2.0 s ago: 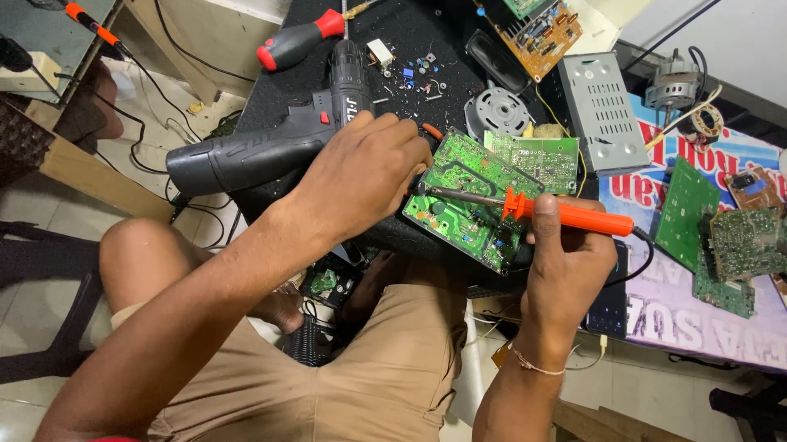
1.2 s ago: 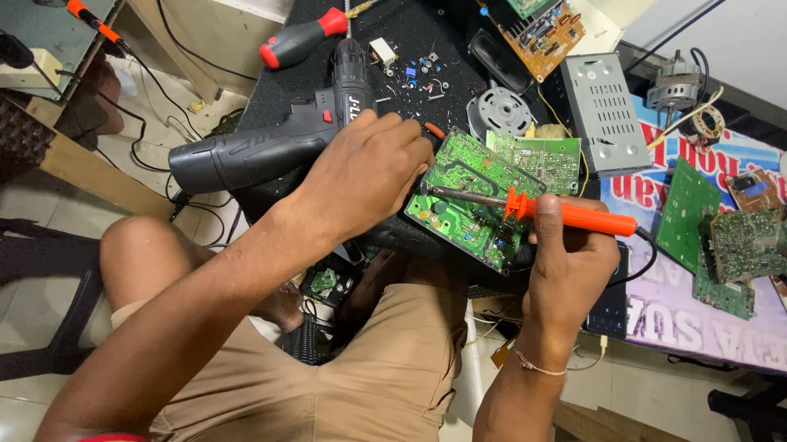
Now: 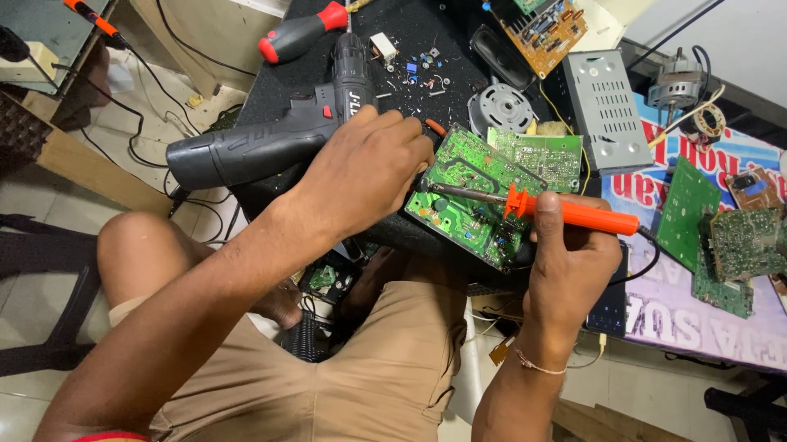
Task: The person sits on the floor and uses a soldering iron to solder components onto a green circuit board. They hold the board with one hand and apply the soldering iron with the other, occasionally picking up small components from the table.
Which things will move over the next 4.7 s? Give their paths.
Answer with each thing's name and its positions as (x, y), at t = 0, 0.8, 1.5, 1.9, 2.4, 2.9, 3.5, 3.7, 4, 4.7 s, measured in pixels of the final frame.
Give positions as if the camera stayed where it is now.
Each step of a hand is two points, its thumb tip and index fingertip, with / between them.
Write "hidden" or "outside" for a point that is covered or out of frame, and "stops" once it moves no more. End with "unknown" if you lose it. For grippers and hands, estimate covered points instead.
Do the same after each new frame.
left hand: (417, 161)/(425, 158) (420, 164)/(424, 160) (415, 169)/(421, 166) (416, 173)/(423, 169) (416, 176)/(421, 172) (417, 174)/(420, 171) (411, 172)/(422, 161) (400, 175)/(421, 163) (392, 174)/(422, 166) (389, 169)/(422, 162)

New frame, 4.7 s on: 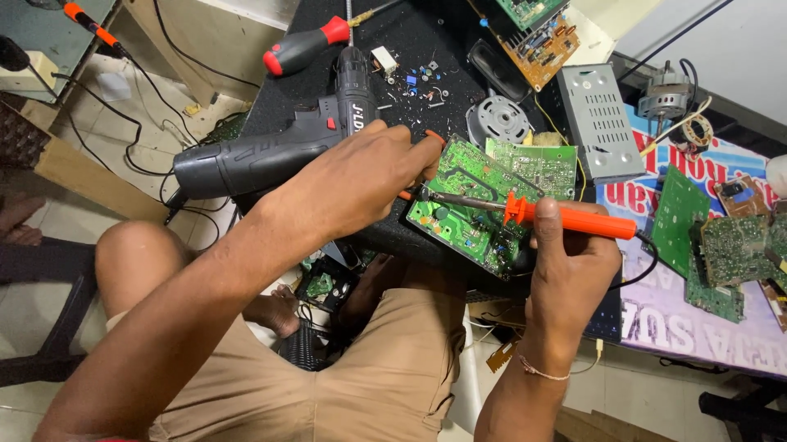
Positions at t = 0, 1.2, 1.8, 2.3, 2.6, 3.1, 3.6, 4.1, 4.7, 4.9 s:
orange-handled soldering iron: (529, 212) (529, 211) (532, 208) (532, 207) (529, 203) (533, 203) (531, 204) (528, 202) (531, 204) (530, 197)
left hand: (392, 179)/(425, 172) (393, 185)/(419, 181) (385, 186)/(417, 182) (385, 183)/(417, 178) (400, 180)/(415, 180) (406, 185)/(423, 182) (419, 190)/(421, 186) (419, 190)/(418, 191) (415, 185)/(423, 187) (416, 184)/(423, 184)

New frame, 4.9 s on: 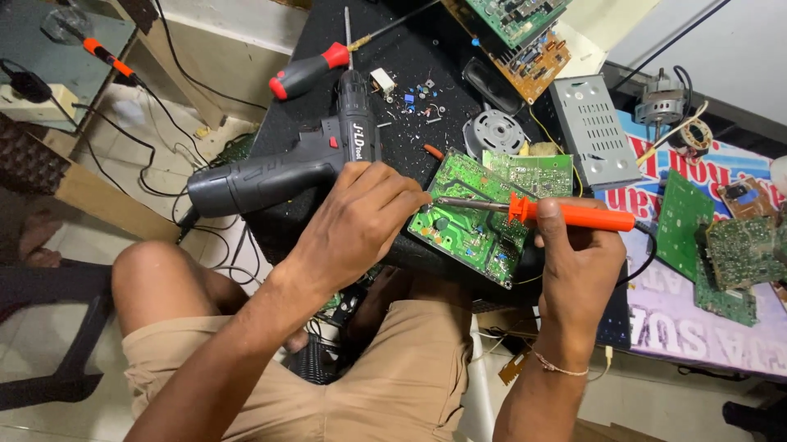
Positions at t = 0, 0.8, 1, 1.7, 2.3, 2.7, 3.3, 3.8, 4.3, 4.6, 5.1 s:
left hand: (419, 201)/(426, 201) (427, 206)/(432, 208) (427, 206)/(433, 209) (429, 206)/(432, 209) (438, 208)/(440, 208) stops

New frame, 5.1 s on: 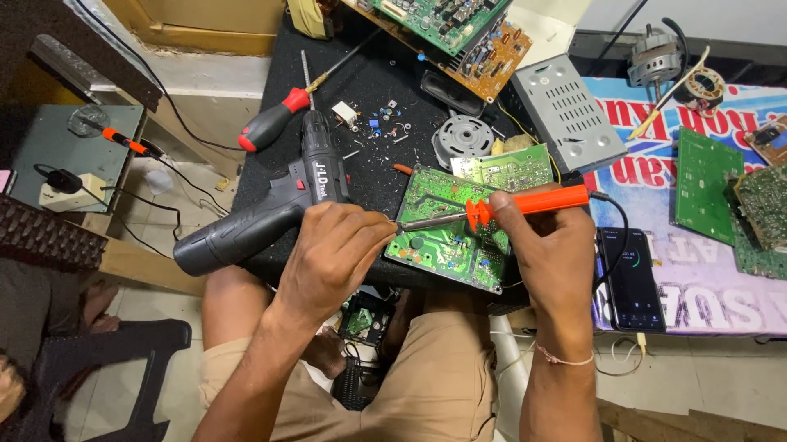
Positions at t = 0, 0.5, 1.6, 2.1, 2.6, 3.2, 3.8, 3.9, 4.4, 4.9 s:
right hand: (494, 193)/(506, 208) (492, 192)/(505, 208) (494, 185)/(505, 202) (494, 185)/(506, 201) (494, 187)/(504, 205) (504, 184)/(511, 203) (492, 209)/(510, 195) (490, 213)/(509, 197) (500, 209)/(517, 195) (497, 206)/(515, 193)

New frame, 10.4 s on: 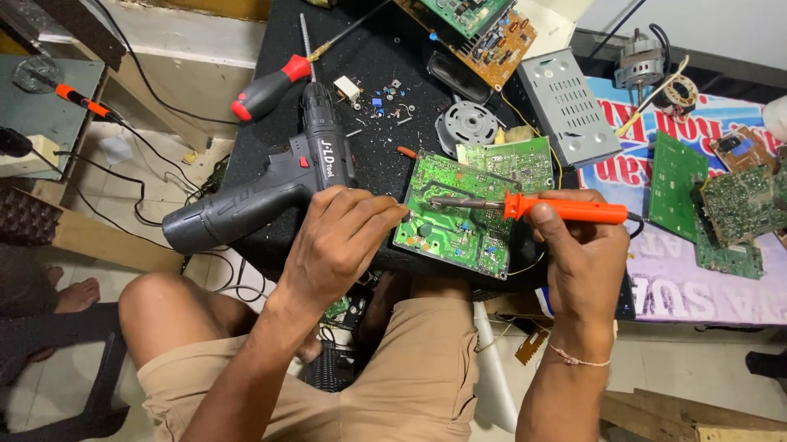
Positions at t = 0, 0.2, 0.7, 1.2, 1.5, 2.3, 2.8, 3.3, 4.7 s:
orange-handled soldering iron: (526, 207) (539, 215) (540, 230) (529, 228) (526, 226) (524, 224) (514, 222) (507, 216) (504, 210)
left hand: (398, 215)/(400, 216) (397, 215)/(403, 215) (391, 217)/(408, 213) (393, 231)/(401, 219) (389, 237)/(399, 231) (391, 241)/(392, 223) (396, 233)/(397, 217) (382, 229)/(395, 222) (393, 231)/(396, 229)
right hand: (534, 202)/(547, 196) (550, 213)/(560, 205) (555, 231)/(567, 219) (544, 232)/(555, 222) (542, 229)/(555, 219) (541, 229)/(549, 220) (530, 227)/(541, 212) (522, 223)/(541, 206) (526, 204)/(528, 199)

